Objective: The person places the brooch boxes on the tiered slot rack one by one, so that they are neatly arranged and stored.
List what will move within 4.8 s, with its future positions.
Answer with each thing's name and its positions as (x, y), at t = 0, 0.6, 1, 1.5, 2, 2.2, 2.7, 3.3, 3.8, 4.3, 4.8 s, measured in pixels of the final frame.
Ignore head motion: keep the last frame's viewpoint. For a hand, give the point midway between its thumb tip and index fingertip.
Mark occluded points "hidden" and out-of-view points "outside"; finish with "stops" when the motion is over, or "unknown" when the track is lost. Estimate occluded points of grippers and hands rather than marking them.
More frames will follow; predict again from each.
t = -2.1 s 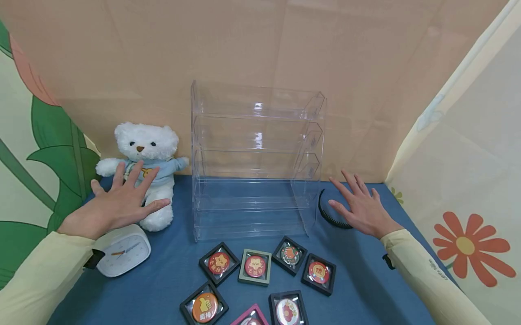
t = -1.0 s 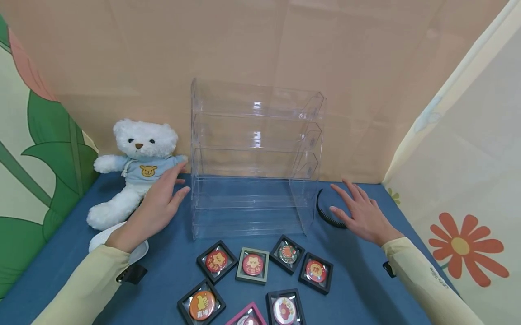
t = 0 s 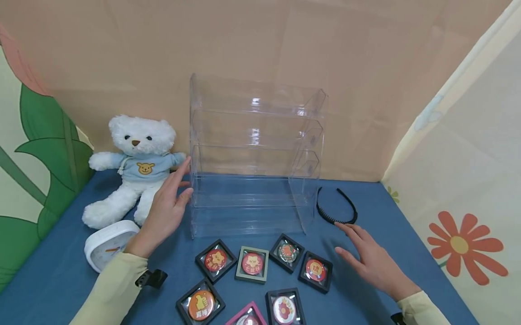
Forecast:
black brooch box with red and gold badge: (315, 271) (315, 271) (315, 271) (315, 271) (318, 271) (317, 272) (318, 275) (319, 271) (299, 253) (279, 234) (263, 214)
right hand: (332, 237) (330, 264) (322, 273) (320, 273) (325, 272) (327, 270) (329, 270) (329, 262) (311, 245) (290, 228) (275, 210)

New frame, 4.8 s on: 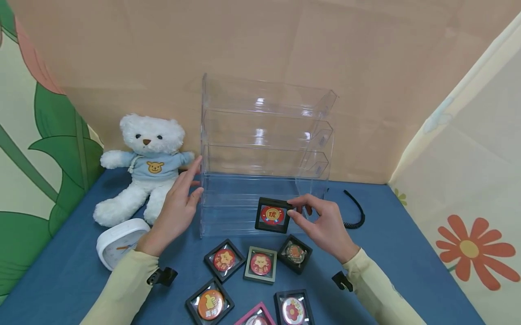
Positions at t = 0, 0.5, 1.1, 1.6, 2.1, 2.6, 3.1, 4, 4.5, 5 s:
black brooch box with red and gold badge: (273, 215) (257, 195) (246, 173) (242, 159) (235, 152) (224, 154) (220, 160) stops
right hand: (285, 210) (270, 189) (258, 167) (255, 154) (247, 148) (235, 150) (230, 154) (232, 156) (241, 159) (249, 170)

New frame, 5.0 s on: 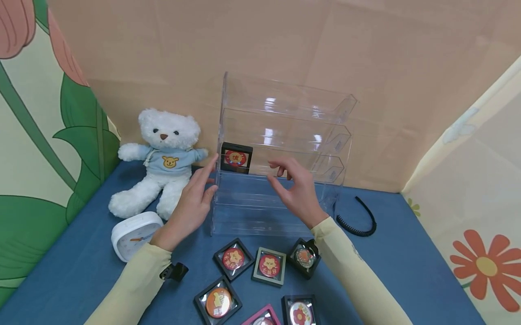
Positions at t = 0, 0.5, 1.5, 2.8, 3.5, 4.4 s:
right hand: (264, 170) (274, 194) (300, 231) (310, 257) (308, 261) (310, 263)

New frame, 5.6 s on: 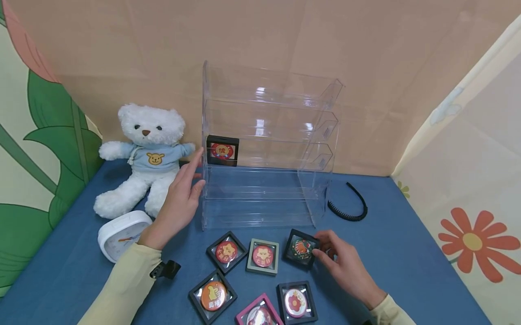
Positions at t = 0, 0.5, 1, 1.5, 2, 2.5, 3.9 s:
black brooch box with dark green and orange badge: (301, 248) (304, 248) (303, 241) (293, 226) (285, 210) (277, 182) (259, 146)
right hand: (309, 245) (311, 242) (311, 235) (301, 222) (294, 206) (288, 178) (268, 140)

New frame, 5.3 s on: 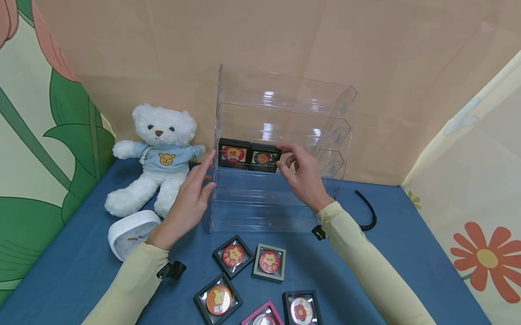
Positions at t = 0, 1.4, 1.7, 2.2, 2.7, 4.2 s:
right hand: (274, 154) (283, 200) (285, 217) (284, 242) (285, 257) (278, 264)

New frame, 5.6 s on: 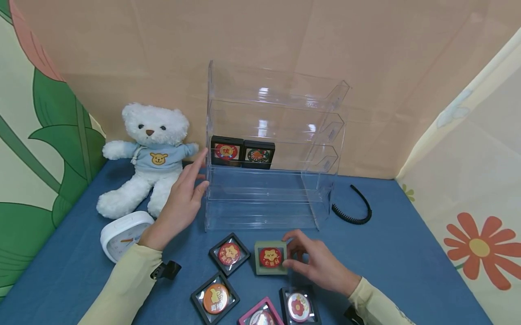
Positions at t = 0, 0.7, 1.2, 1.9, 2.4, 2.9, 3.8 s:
green brooch box with red badge: (271, 257) (288, 227) (298, 190) (297, 156) (293, 150) (289, 149) (287, 157)
right hand: (278, 252) (299, 225) (311, 190) (309, 155) (303, 148) (299, 146) (296, 154)

